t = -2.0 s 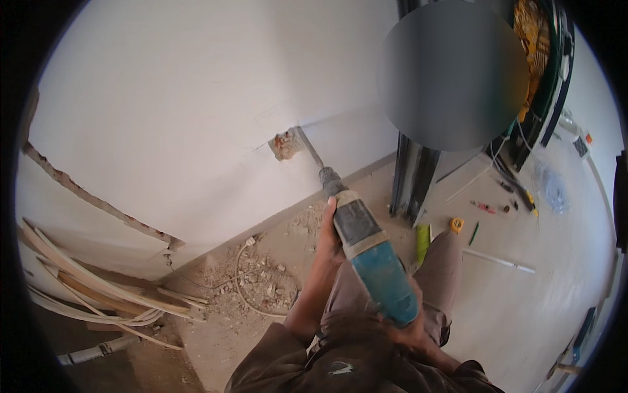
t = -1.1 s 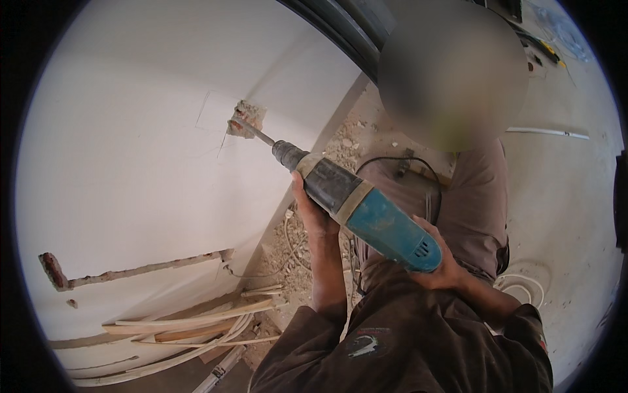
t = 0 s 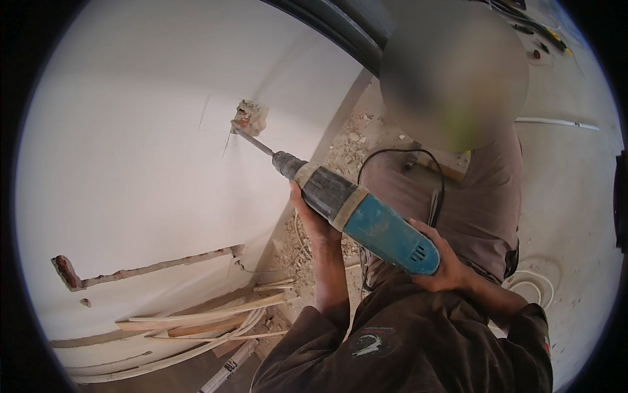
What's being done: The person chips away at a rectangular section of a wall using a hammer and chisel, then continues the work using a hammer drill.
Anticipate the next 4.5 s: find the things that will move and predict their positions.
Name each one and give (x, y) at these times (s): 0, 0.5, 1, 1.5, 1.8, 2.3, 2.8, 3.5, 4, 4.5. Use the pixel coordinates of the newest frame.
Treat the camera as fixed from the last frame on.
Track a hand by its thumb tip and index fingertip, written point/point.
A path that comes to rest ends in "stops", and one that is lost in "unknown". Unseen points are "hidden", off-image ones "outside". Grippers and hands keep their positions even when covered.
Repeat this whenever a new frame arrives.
teal Makita hammer drill: (350, 208) (339, 216) (309, 246) (332, 234) (351, 210) (330, 197) (351, 199) (372, 137) (296, 40) (329, 63)
left hand: (289, 184)/(314, 168) (279, 191)/(307, 173) (262, 213)/(286, 182) (285, 200)/(317, 176) (289, 183)/(317, 164) (278, 179)/(302, 159) (293, 172)/(322, 157) (297, 127)/(322, 115) (240, 75)/(270, 48) (261, 91)/(302, 67)
right hand: (415, 276)/(411, 219) (400, 283)/(394, 229) (372, 312)/(337, 284) (384, 310)/(367, 265) (413, 290)/(415, 226) (400, 269)/(386, 206) (415, 278)/(415, 212) (460, 209)/(444, 177) (429, 13)/outside (483, 101)/(418, 27)

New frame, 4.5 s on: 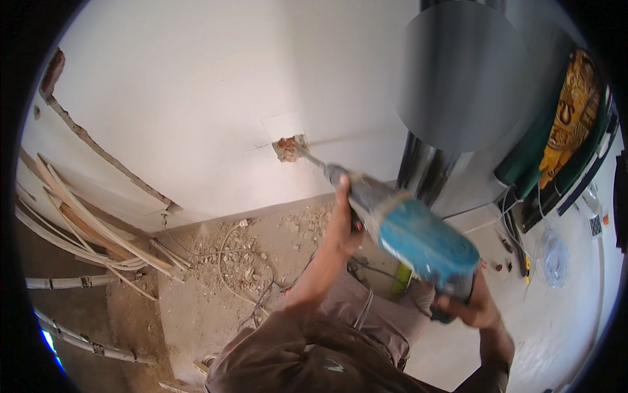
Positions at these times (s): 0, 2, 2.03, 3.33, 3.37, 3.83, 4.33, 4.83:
teal Makita hammer drill: (394, 214) (374, 239) (377, 249) (371, 277) (369, 276) (306, 281) (305, 277) (374, 257)
left hand: (343, 175)/(371, 180) (318, 194)/(357, 192) (324, 205)/(361, 204) (341, 230)/(358, 232) (337, 228)/(357, 231) (288, 227)/(320, 231) (287, 224)/(319, 228) (349, 210)/(358, 214)
right hand: (439, 306)/(449, 246) (411, 325)/(437, 269) (411, 336)/(436, 287) (380, 346)/(399, 314) (377, 344)/(398, 313) (298, 349)/(320, 314) (299, 342)/(318, 312) (378, 320)/(380, 299)

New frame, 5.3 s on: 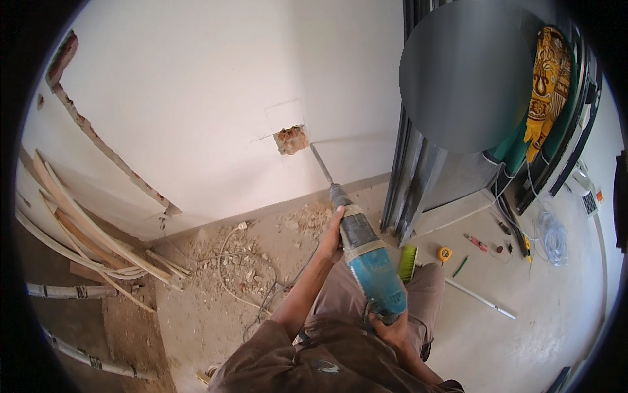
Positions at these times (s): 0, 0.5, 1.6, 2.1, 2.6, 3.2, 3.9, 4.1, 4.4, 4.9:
teal Makita hammer drill: (365, 252) (340, 252) (340, 257) (346, 254) (361, 250) (360, 251) (353, 247) (352, 258) (352, 256) (351, 252)
left hand: (340, 207)/(358, 212) (313, 208)/(340, 209) (309, 216)/(338, 220) (317, 213)/(341, 218) (332, 217)/(351, 218) (331, 213)/(354, 216) (324, 210)/(347, 214) (324, 220)/(347, 222) (325, 225)/(351, 225) (322, 223)/(347, 220)
right hand: (371, 316)/(391, 282) (341, 311)/(368, 274) (349, 314)/(369, 274) (353, 305)/(370, 269) (372, 289)/(384, 258) (374, 318)/(399, 270) (364, 309)/(386, 266) (362, 311)/(378, 274) (361, 305)/(378, 267) (360, 292)/(375, 262)

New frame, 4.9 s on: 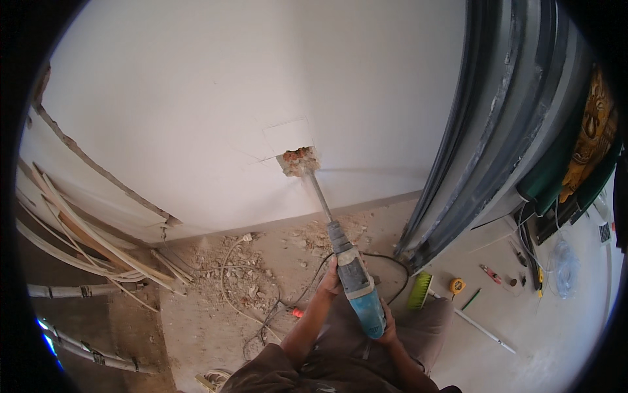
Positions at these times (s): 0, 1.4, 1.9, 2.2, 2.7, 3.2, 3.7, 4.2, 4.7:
teal Makita hammer drill: (358, 287) (312, 302) (310, 304) (302, 320) (304, 318) (296, 310) (320, 320) (326, 305) (300, 311)
left hand: (329, 256)/(358, 252) (285, 256)/(319, 261) (285, 259)/(319, 264) (278, 275)/(318, 280) (275, 269)/(315, 270) (271, 258)/(315, 265) (287, 273)/(322, 275) (292, 262)/(326, 263) (276, 256)/(312, 260)
right hand: (363, 328)/(382, 298) (315, 368)/(341, 328) (314, 372)/(340, 333) (312, 390)/(320, 354) (317, 384)/(329, 347) (299, 381)/(309, 340) (335, 387)/(354, 344) (340, 372)/(355, 326) (309, 378)/(325, 337)

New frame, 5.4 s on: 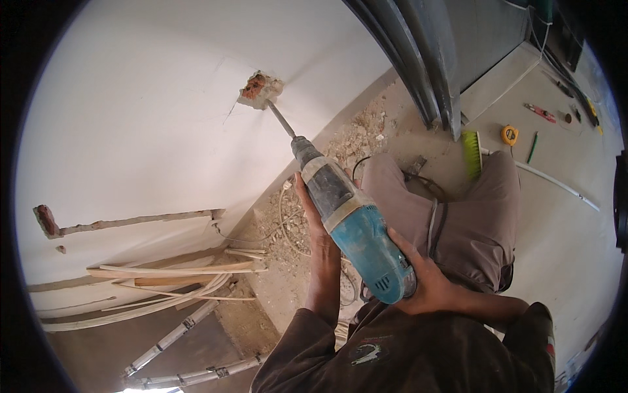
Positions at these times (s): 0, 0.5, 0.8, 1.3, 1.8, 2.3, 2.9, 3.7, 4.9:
teal Makita hammer drill: (345, 210) (370, 195) (382, 146) (278, 73) (204, 44) (162, 46) (380, 179) (359, 174) (369, 180)
left hand: (297, 176)/(332, 166) (312, 165)/(344, 153) (313, 125)/(351, 113) (225, 87)/(270, 48) (197, 82)/(222, 39) (183, 88)/(204, 41) (301, 152)/(344, 119) (303, 143)/(343, 122) (323, 158)/(356, 140)
right hand: (390, 298)/(394, 229) (420, 284)/(430, 215) (456, 251)/(467, 165) (378, 200)/outside unknown

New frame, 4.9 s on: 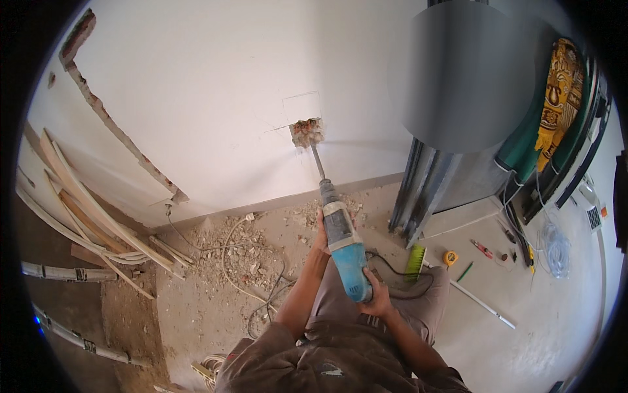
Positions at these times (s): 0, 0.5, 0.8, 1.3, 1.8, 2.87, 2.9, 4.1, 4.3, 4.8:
teal Makita hammer drill: (343, 242) (350, 252) (351, 237) (392, 231) (407, 212) (411, 161) (411, 157) (349, 239) (337, 228) (297, 233)
left hand: (317, 209)/(348, 209) (324, 213)/(353, 219) (327, 199)/(354, 204) (373, 185)/(377, 188) (372, 171)/(385, 175) (362, 130)/(380, 133) (362, 126)/(381, 128) (322, 197)/(338, 199) (307, 189)/(325, 192) (276, 188)/(312, 185)
right hand: (358, 297)/(366, 267) (356, 315)/(374, 281) (358, 304)/(379, 267) (408, 287)/(407, 270) (430, 277)/(427, 247) (462, 220)/(450, 189) (466, 211)/(453, 182) (364, 318)/(383, 273) (353, 313)/(373, 261) (299, 330)/(304, 266)

